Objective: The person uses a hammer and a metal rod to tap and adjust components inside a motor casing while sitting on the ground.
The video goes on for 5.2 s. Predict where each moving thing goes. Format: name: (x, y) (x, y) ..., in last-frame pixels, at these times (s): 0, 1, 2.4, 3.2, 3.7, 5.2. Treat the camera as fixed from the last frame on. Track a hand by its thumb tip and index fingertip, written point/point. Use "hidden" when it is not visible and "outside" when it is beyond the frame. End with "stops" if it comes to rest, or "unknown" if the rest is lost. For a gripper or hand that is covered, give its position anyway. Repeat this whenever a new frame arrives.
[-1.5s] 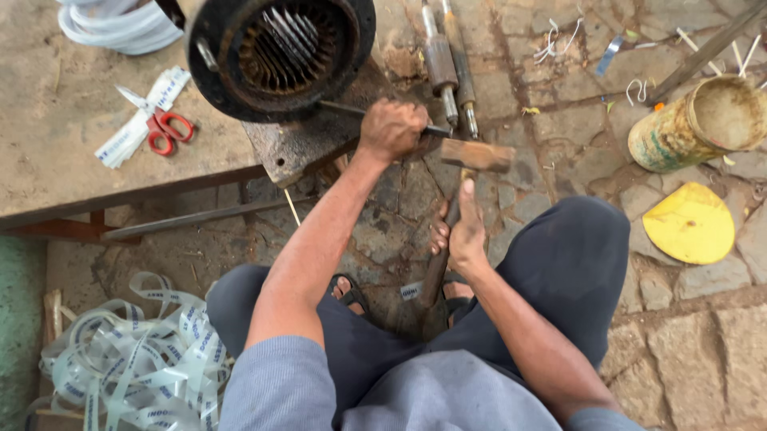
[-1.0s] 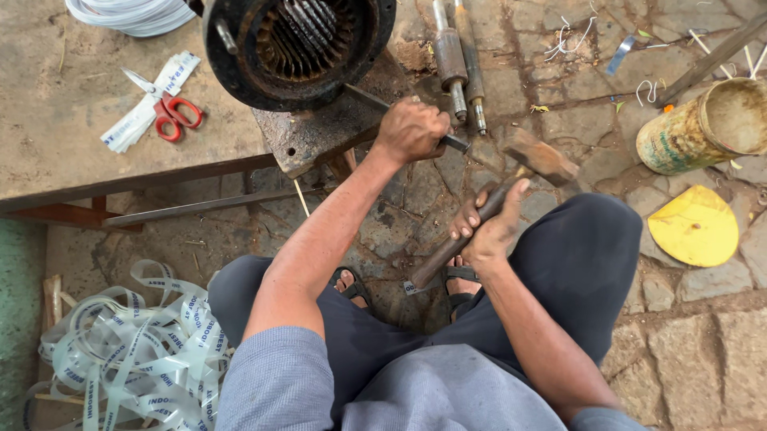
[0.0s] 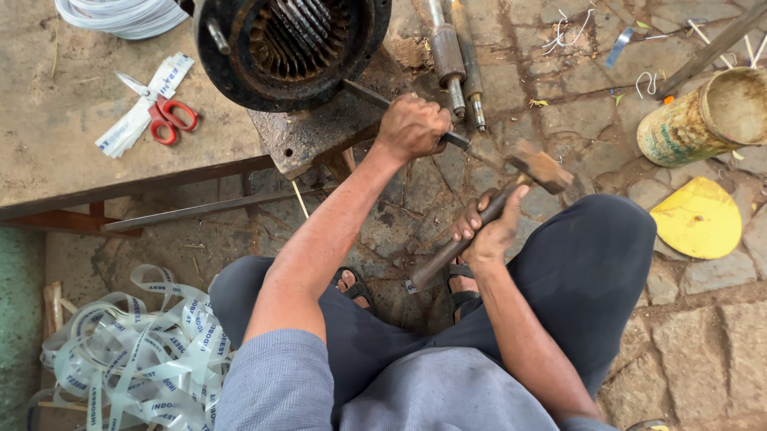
flat metal chisel rod: (406, 114) (400, 115) (396, 119) (395, 120) (399, 122) (345, 149)
rusty hammer with wooden handle: (490, 211) (466, 217) (482, 217) (469, 218) (460, 223) (425, 235)
left hand: (441, 108)/(427, 125) (431, 113)/(419, 131) (428, 116)/(413, 135) (442, 128)/(415, 138) (434, 121)/(417, 138) (361, 184)/(362, 185)
right hand: (532, 192)/(485, 208) (494, 195)/(461, 217) (524, 203)/(476, 212) (508, 199)/(466, 213) (493, 198)/(456, 218) (439, 219)/(417, 237)

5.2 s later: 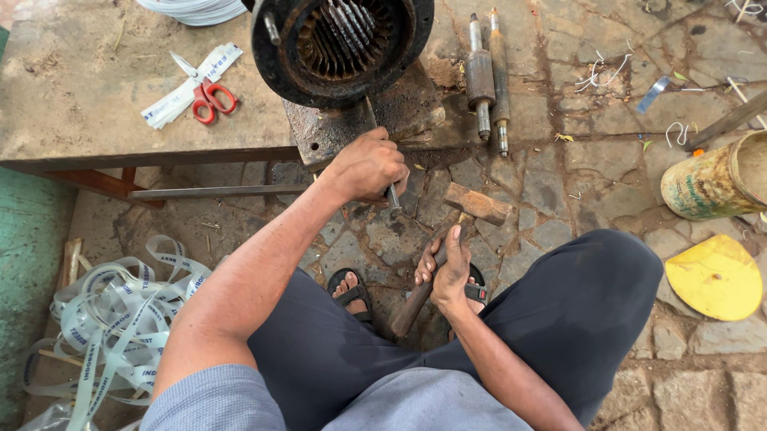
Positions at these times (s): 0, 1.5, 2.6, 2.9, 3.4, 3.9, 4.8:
left hand: (391, 188)/(392, 189) (395, 189)/(396, 190) (419, 189)/(386, 189) (421, 185)/(386, 189) (413, 183)/(386, 183) (421, 183)/(388, 185) (429, 187)/(397, 181)
right hand: (462, 233)/(437, 249) (453, 226)/(432, 249) (447, 228)/(428, 251) (447, 228)/(428, 250) (447, 228)/(428, 251) (447, 227)/(429, 249) (443, 241)/(439, 253)

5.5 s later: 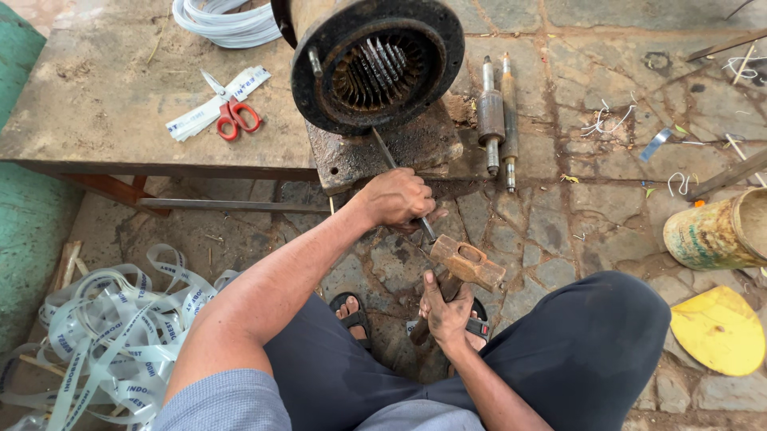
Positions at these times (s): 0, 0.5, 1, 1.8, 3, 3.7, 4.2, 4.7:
rusty hammer with wooden handle: (448, 287) (447, 291) (446, 297) (447, 291) (456, 283) (467, 279) (455, 283) (455, 286)
left hand: (441, 216)/(409, 211) (434, 214)/(413, 208) (443, 224)/(412, 221) (447, 205)/(416, 206) (437, 184)/(420, 193) (429, 182)/(409, 190) (439, 204)/(422, 203) (447, 205)/(426, 205)
right hand: (428, 274)/(433, 291) (426, 276)/(431, 295) (427, 278)/(431, 294) (426, 276)/(430, 286) (442, 265)/(444, 274) (450, 266)/(450, 275) (449, 270)/(445, 280) (470, 303)/(444, 280)

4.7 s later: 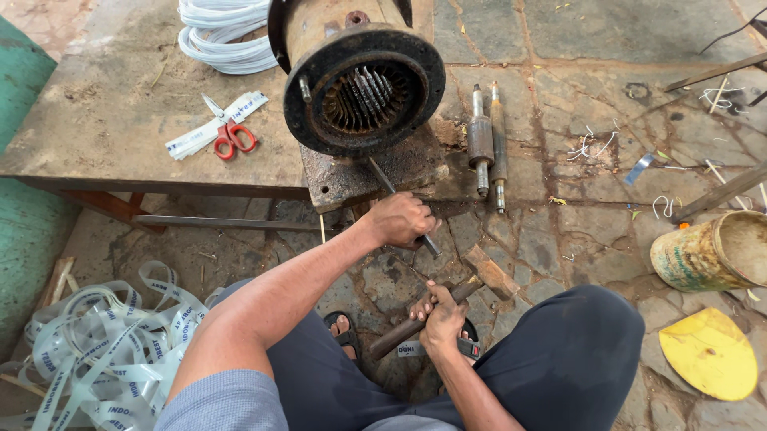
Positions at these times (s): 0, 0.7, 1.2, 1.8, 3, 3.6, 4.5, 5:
flat metal chisel rod: (404, 206) (406, 210) (417, 220) (412, 209) (406, 202) (404, 201) (411, 198) (412, 201)
rusty hammer with wooden handle: (446, 304) (449, 304) (448, 298) (449, 299) (447, 306) (454, 301) (459, 294) (471, 302)
left hand: (436, 224)/(417, 224) (436, 226)/(419, 228) (451, 237)/(427, 244) (439, 227)/(425, 229) (440, 214)/(411, 223) (440, 214)/(415, 220) (442, 203)/(425, 211) (443, 208)/(426, 215)
right hand: (461, 320)/(435, 299) (454, 313)/(436, 298) (462, 319)/(436, 298) (454, 301)/(438, 297) (453, 323)/(430, 300) (450, 306)/(442, 291) (440, 282)/(439, 284) (449, 283)/(455, 298)

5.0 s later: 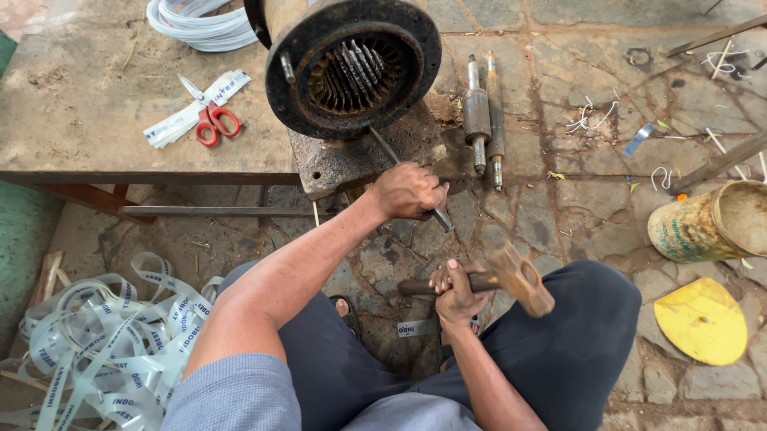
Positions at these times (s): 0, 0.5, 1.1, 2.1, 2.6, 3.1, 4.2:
flat metal chisel rod: (411, 178) (413, 174) (416, 172) (396, 172) (384, 173) (373, 173) (386, 174)
rusty hammer with wooden handle: (475, 283) (469, 279) (460, 272) (446, 263) (438, 265) stops
left hand: (444, 185)/(426, 192) (440, 177)/(426, 189) (443, 173)/(435, 180) (421, 174)/(407, 186) (414, 181)/(395, 189) (404, 190)/(388, 190) (415, 191)/(404, 193)
right hand: (451, 263)/(457, 279) (445, 264)/(452, 277) (442, 262)/(447, 270) (428, 263)/(429, 260) (419, 258)/(422, 265) (414, 256)/(418, 263) (416, 253)/(420, 258)

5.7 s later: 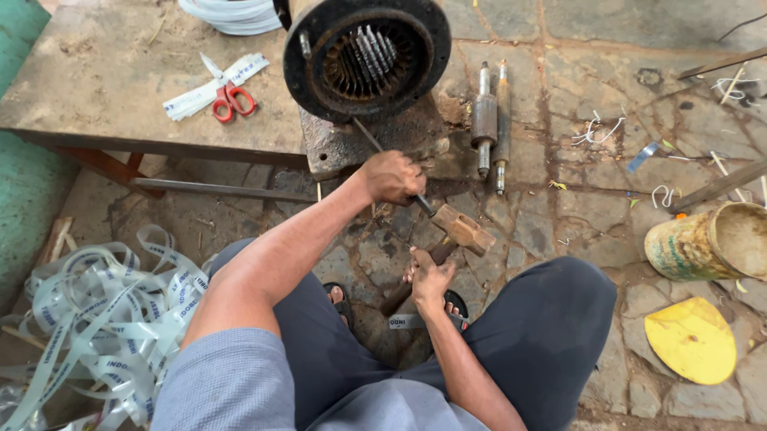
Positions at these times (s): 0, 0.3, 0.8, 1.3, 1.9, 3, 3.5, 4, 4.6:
flat metal chisel rod: (393, 166) (396, 164) (380, 159) (376, 158) (372, 155) (371, 149) (395, 183) (430, 215) (427, 195)
rusty hammer with wooden handle: (435, 257) (434, 262) (439, 257) (425, 253) (426, 250) (413, 253) (407, 282) (402, 301) (401, 303)
left hand: (420, 175)/(405, 181) (416, 184)/(403, 184) (412, 179)/(396, 178) (407, 177)/(389, 175) (406, 171)/(386, 172) (399, 168)/(379, 173) (408, 208)/(398, 212) (437, 257)/(440, 246) (431, 231)/(425, 225)
right hand: (416, 245)/(417, 256) (420, 248)/(423, 258) (418, 244)/(423, 262) (408, 244)/(413, 252) (407, 235)/(413, 252) (397, 243)/(404, 259) (408, 252)/(409, 261) (396, 280)/(397, 288) (392, 283)/(393, 290)

